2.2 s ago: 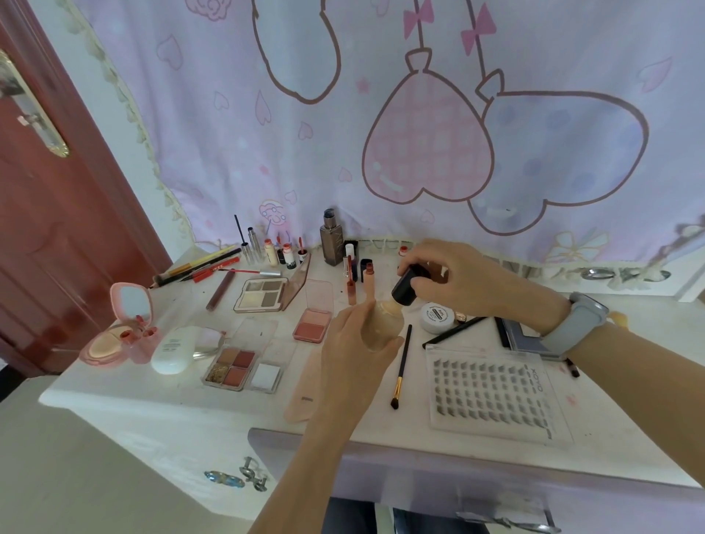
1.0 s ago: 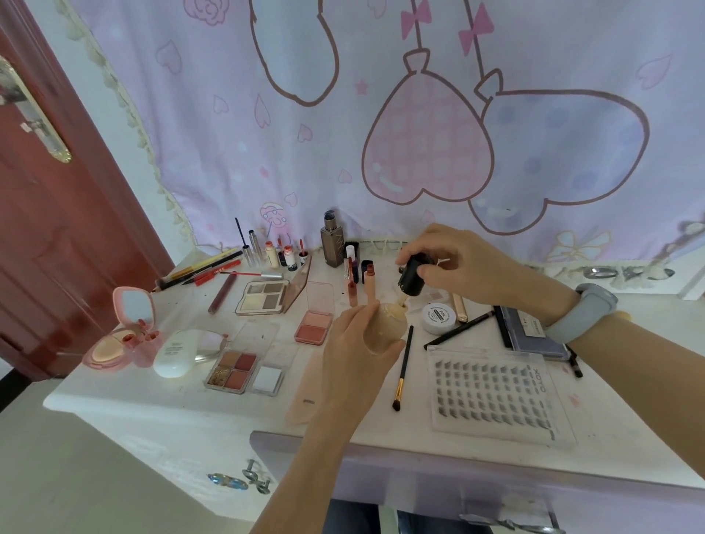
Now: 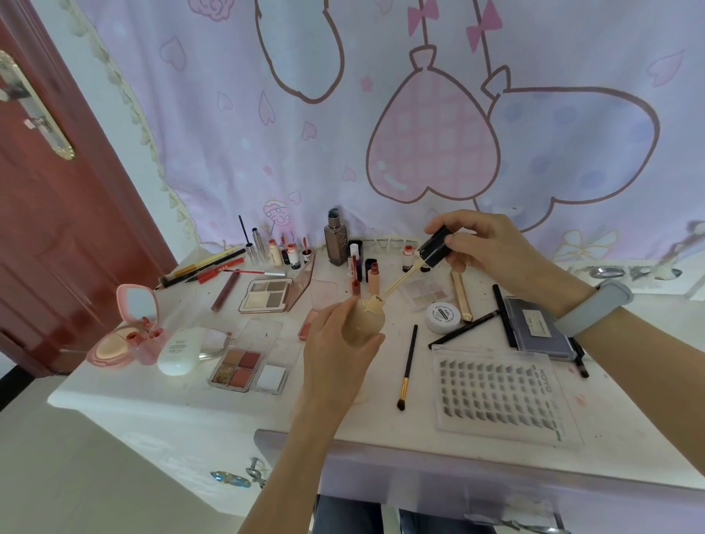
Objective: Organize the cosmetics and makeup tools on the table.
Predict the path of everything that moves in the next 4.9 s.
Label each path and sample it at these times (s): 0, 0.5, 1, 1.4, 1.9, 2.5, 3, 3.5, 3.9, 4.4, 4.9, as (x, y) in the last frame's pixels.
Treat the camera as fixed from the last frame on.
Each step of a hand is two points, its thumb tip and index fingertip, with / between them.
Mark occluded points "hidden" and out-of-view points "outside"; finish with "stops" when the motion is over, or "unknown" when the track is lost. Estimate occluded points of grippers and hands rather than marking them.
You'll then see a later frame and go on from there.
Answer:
beige foundation bottle: (365, 319) (364, 317) (350, 306) (363, 303) (354, 306) stops
black foundation cap with applicator: (435, 248) (435, 257) (443, 262) (437, 268) (410, 282) (381, 314) stops
round three-shade concealer pot: (443, 323) (443, 323) (443, 323) (443, 323) (443, 323) (443, 323) (443, 323) (443, 323) (443, 318) (432, 309) (428, 345)
round white lettered lid: (443, 314) (443, 314) (443, 314) (443, 314) (443, 314) (443, 314) (443, 314) (443, 314) (444, 311) (429, 307) (423, 346)
left hand: (382, 333)/(356, 292) (385, 332)/(358, 293) (369, 316)/(346, 287) (383, 313)/(356, 287) (367, 316)/(348, 290) (358, 312)/(345, 299) (357, 313)/(342, 301) (414, 344)/(406, 331) (383, 366)/(386, 365) (422, 346)/(394, 310) (439, 362)/(425, 326)
right hand: (445, 239)/(425, 234) (444, 252)/(425, 245) (454, 258)/(442, 260) (441, 274)/(430, 271) (406, 287)/(405, 276) (378, 312)/(384, 307) (385, 309)/(386, 291) (426, 324)/(420, 296) (436, 317)/(428, 291) (428, 315)/(421, 296) (421, 348)/(412, 337)

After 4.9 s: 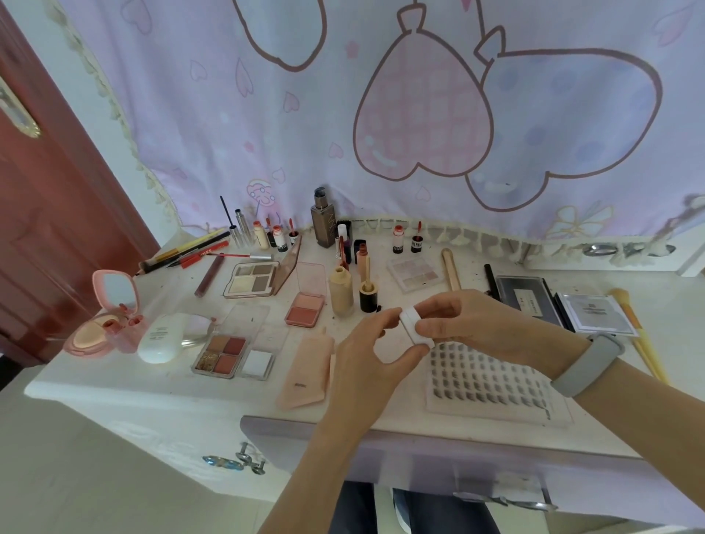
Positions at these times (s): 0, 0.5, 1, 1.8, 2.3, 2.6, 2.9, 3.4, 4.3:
round three-shade concealer pot: (416, 327) (403, 332) (410, 334) (404, 333) stops
round white lettered lid: (411, 328) (397, 333) (399, 341) (392, 369) (386, 370) stops
small clear eyeshadow palette: (414, 273) (414, 273) (414, 273) (414, 273) (414, 273) (414, 273) (407, 278) (424, 249) (425, 296)
left hand: (429, 344)/(414, 307) (416, 350)/(392, 315) (421, 354)/(397, 322) (397, 389)/(374, 365) (390, 385)/(368, 356) (366, 332)/(358, 318) (361, 320)/(356, 311) (371, 285)/(382, 276) (426, 271)/(434, 258)
right hand: (410, 330)/(402, 319) (395, 318)/(389, 325) (395, 333)/(386, 317) (404, 346)/(394, 302) (405, 316)/(398, 290) (424, 287)/(403, 254) (415, 292)/(393, 263) (417, 272)/(410, 233) (436, 312)/(413, 297)

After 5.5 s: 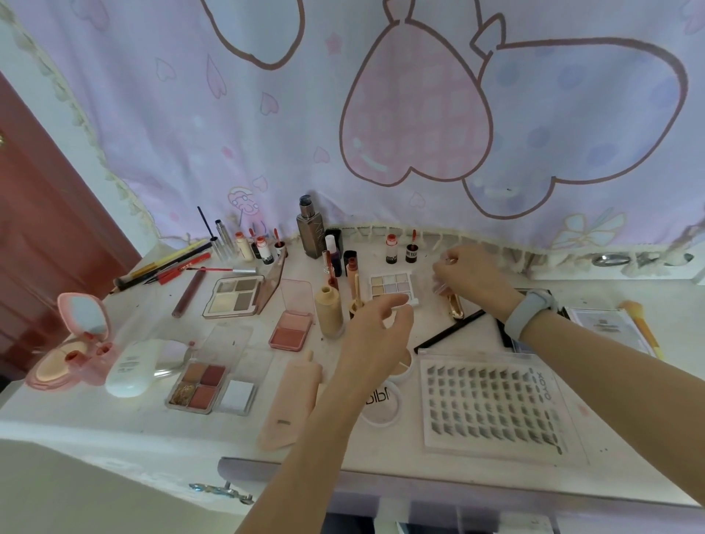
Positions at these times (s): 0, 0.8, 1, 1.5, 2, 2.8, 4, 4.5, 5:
gold mascara tube: (455, 307) (461, 292) (460, 296) (459, 312) (434, 347) (430, 345) (408, 336) (388, 323) (422, 316)
mascara wand with gold cap: hidden (454, 270) (470, 274) (504, 282) (473, 322) (468, 329) (475, 301) (497, 276) (487, 275)
left hand: (405, 302)/(409, 286) (446, 335)/(424, 326) (443, 331)/(417, 348) (435, 330)/(413, 288) (404, 336)/(420, 354) (401, 331)/(409, 348) (382, 325)/(387, 353) (368, 323)/(370, 318) (411, 316)/(405, 309)
right hand: (438, 265)/(445, 277) (455, 296)/(458, 255) (473, 277)/(480, 260) (502, 261)/(502, 269) (461, 300)/(466, 312) (463, 298)/(451, 328) (485, 294)/(467, 289) (506, 280)/(495, 267) (480, 276)/(473, 280)

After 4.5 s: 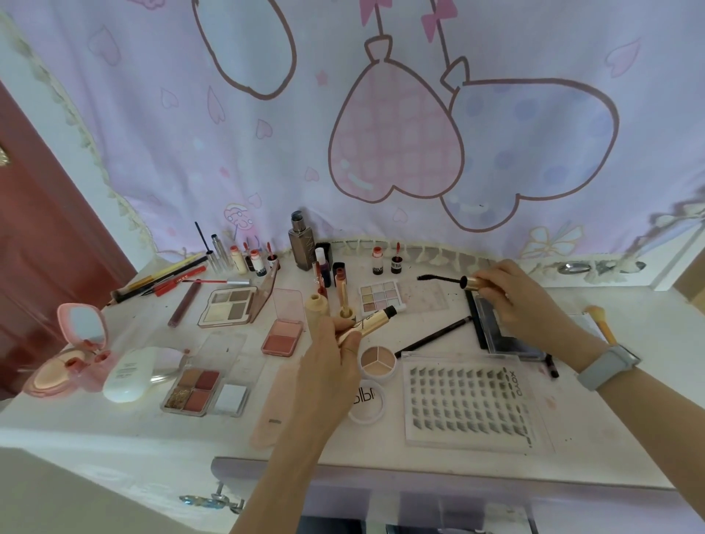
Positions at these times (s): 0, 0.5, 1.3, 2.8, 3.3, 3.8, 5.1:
gold mascara tube: (370, 324) (403, 320) (402, 319) (387, 332) stops
mascara wand with gold cap: (471, 283) (461, 281) (444, 314) (437, 329) stops
slim black eyeliner pencil: (434, 336) (434, 336) (434, 336) (416, 347) (429, 342) (411, 369) (414, 379)
left hand: (354, 326)/(356, 321) (394, 320)/(389, 315) (380, 320)/(384, 315) (381, 358)/(382, 355) (392, 363)/(380, 332) (381, 379)/(384, 369) (347, 378)/(347, 371)
right hand: (480, 287)/(470, 275) (456, 283)/(450, 287) (439, 309)/(441, 307) (439, 353)/(439, 347) (438, 339)/(441, 342) (443, 346)/(431, 346) (412, 382)/(420, 386)

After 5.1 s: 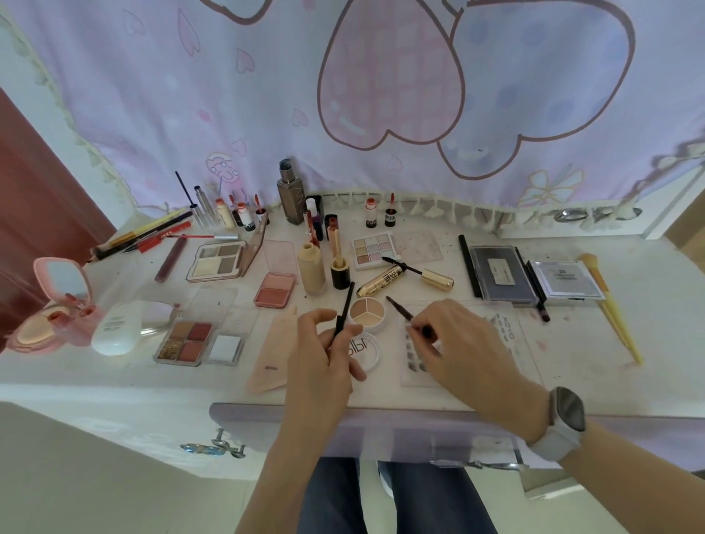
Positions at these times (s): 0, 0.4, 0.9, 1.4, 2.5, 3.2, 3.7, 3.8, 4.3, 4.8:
slim black eyeliner pencil: (412, 319) (387, 338) stops
slim black pencil cap: (338, 327) (361, 332) (398, 322) (401, 335) stops
black eyebrow pencil: (469, 265) (469, 265) (469, 265) (469, 265) (471, 227) (390, 319) (366, 326) (360, 318) (379, 315) (430, 318)
black eyebrow pencil cap: hidden hidden hidden hidden hidden hidden (426, 273) (425, 272) (424, 320) (436, 322)
left hand: (343, 324)/(343, 316) (368, 325)/(368, 325) (397, 336)/(386, 336) (397, 327)/(392, 331) (403, 285)/(398, 264) (389, 324)/(391, 322) (380, 316)/(374, 337) (361, 317)/(372, 325) (373, 324)/(371, 309) (417, 315)/(404, 315)
right hand: (409, 326)/(416, 330) (400, 351)/(397, 341) (428, 359)/(412, 345) (442, 329)/(424, 327) (472, 195)/(479, 205) (393, 302)/(391, 307) (430, 266)/(420, 265) (432, 270)/(424, 265) (425, 315)/(420, 313) (421, 319)/(424, 313)

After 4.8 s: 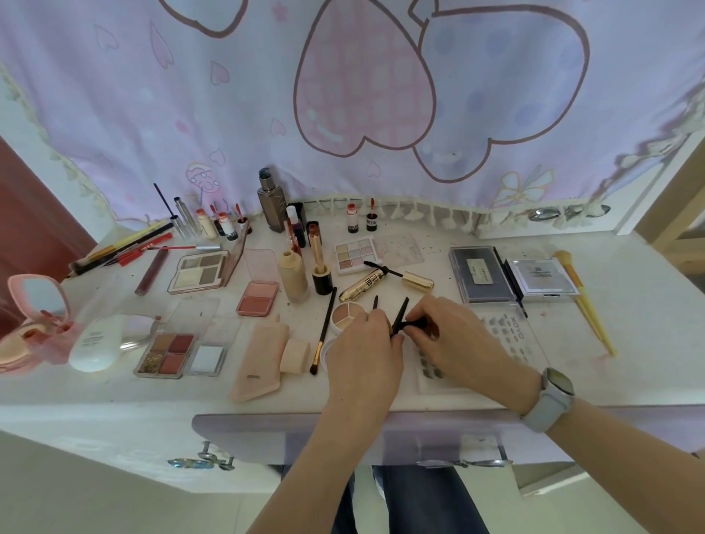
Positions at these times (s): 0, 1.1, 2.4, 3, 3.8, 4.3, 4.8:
black eyebrow pencil: (399, 319) hidden (404, 355) stops
black eyebrow pencil cap: (414, 324) hidden hidden (400, 341) stops
gray rectangular powder compact: (481, 274) (481, 274) (498, 236) (399, 258) (406, 290) (428, 282) (471, 262)
left hand: (397, 317)/(385, 318) (431, 320)/(412, 322) (430, 292)/(424, 278) (373, 254)/(359, 235) (403, 258)/(402, 256) (419, 265)/(405, 257) (438, 231)/(445, 240)
right hand: (402, 321)/(405, 315) (448, 269)/(473, 258) (481, 215)/(494, 191) (420, 254)/(415, 243) (419, 284)/(395, 285) (449, 270)/(453, 279) (511, 240)/(518, 250)

